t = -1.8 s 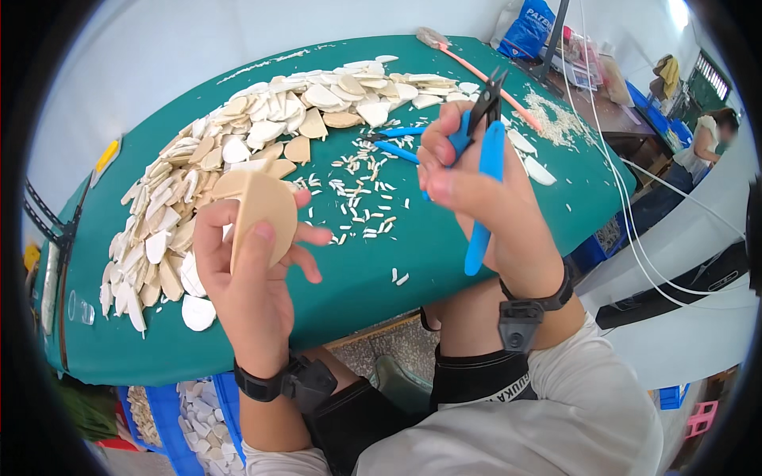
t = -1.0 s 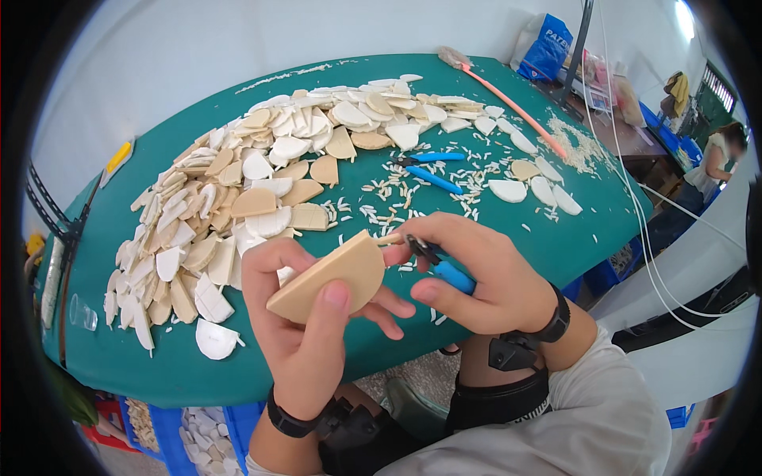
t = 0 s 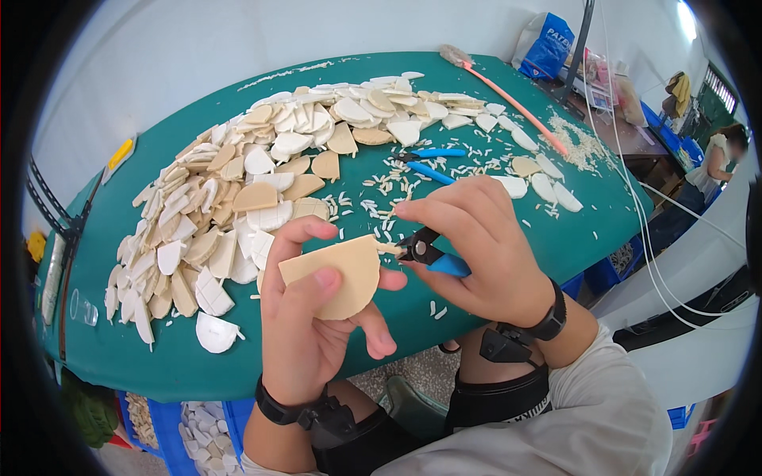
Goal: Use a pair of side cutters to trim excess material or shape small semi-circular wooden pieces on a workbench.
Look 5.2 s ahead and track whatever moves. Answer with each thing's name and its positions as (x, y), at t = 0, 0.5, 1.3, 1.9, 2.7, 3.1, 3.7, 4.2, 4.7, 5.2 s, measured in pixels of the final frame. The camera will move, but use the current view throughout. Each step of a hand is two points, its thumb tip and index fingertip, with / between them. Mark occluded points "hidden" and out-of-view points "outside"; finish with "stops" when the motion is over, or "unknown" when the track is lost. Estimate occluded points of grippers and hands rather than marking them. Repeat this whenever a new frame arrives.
left hand: (318, 269)/(321, 225) (313, 263)/(326, 233) (317, 247)/(342, 230) (315, 249)/(340, 230) (321, 254)/(342, 232) (319, 255)/(340, 231) (316, 259)/(335, 239) (313, 261)/(332, 240) (317, 261)/(334, 240) (319, 272)/(335, 244)
right hand: (420, 269)/(401, 211) (416, 268)/(400, 214) (428, 261)/(415, 227) (411, 260)/(405, 212) (428, 262)/(414, 232) (418, 264)/(402, 220) (407, 266)/(400, 220) (405, 274)/(395, 224) (404, 269)/(399, 225) (428, 268)/(413, 233)

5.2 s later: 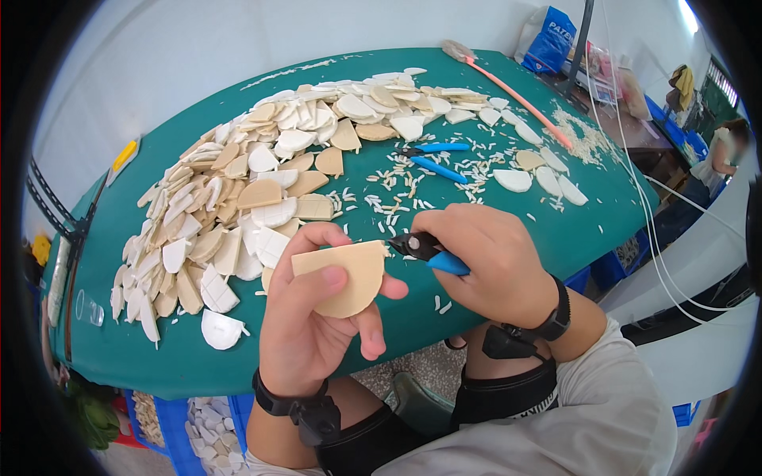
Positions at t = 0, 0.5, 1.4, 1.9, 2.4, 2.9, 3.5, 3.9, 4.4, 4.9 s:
beige semi-circular piece: (342, 277) (339, 279) (341, 283) (340, 284) (347, 284) (342, 279) (342, 285) (338, 289) (326, 295) (367, 281)
blue-handled side cutters: (433, 253) (428, 255) (428, 261) (429, 262) (433, 263) (430, 256) (430, 262) (430, 262) (437, 265) (454, 265)
left hand: (321, 267)/(337, 238) (319, 269)/(334, 237) (323, 272)/(338, 241) (324, 274)/(337, 242) (335, 268)/(342, 242) (329, 260)/(341, 239) (330, 271)/(340, 242) (327, 275)/(331, 244) (300, 275)/(336, 231) (318, 239)/(387, 264)
right hand: (431, 262)/(415, 227) (418, 264)/(398, 214) (417, 269)/(397, 222) (406, 273)/(395, 225) (416, 272)/(397, 224) (423, 263)/(407, 229) (405, 272)/(399, 226) (405, 273)/(407, 230) (416, 268)/(401, 221) (405, 286)/(387, 232)

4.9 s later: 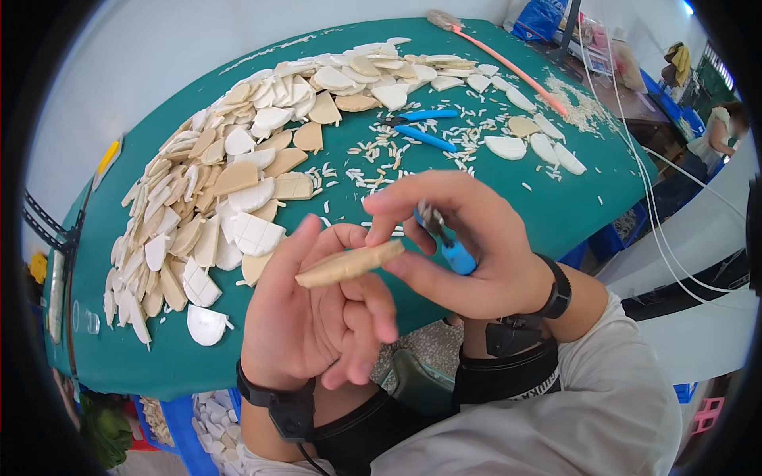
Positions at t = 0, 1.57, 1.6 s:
beige semi-circular piece: (350, 263) (307, 264) (306, 263)
blue-handled side cutters: (448, 242) (419, 236) (417, 239)
left hand: (296, 218)/(372, 242) (314, 252)/(322, 241) (313, 251)/(323, 238)
right hand: (393, 266)/(368, 206) (383, 265)/(371, 228) (384, 271)/(371, 231)

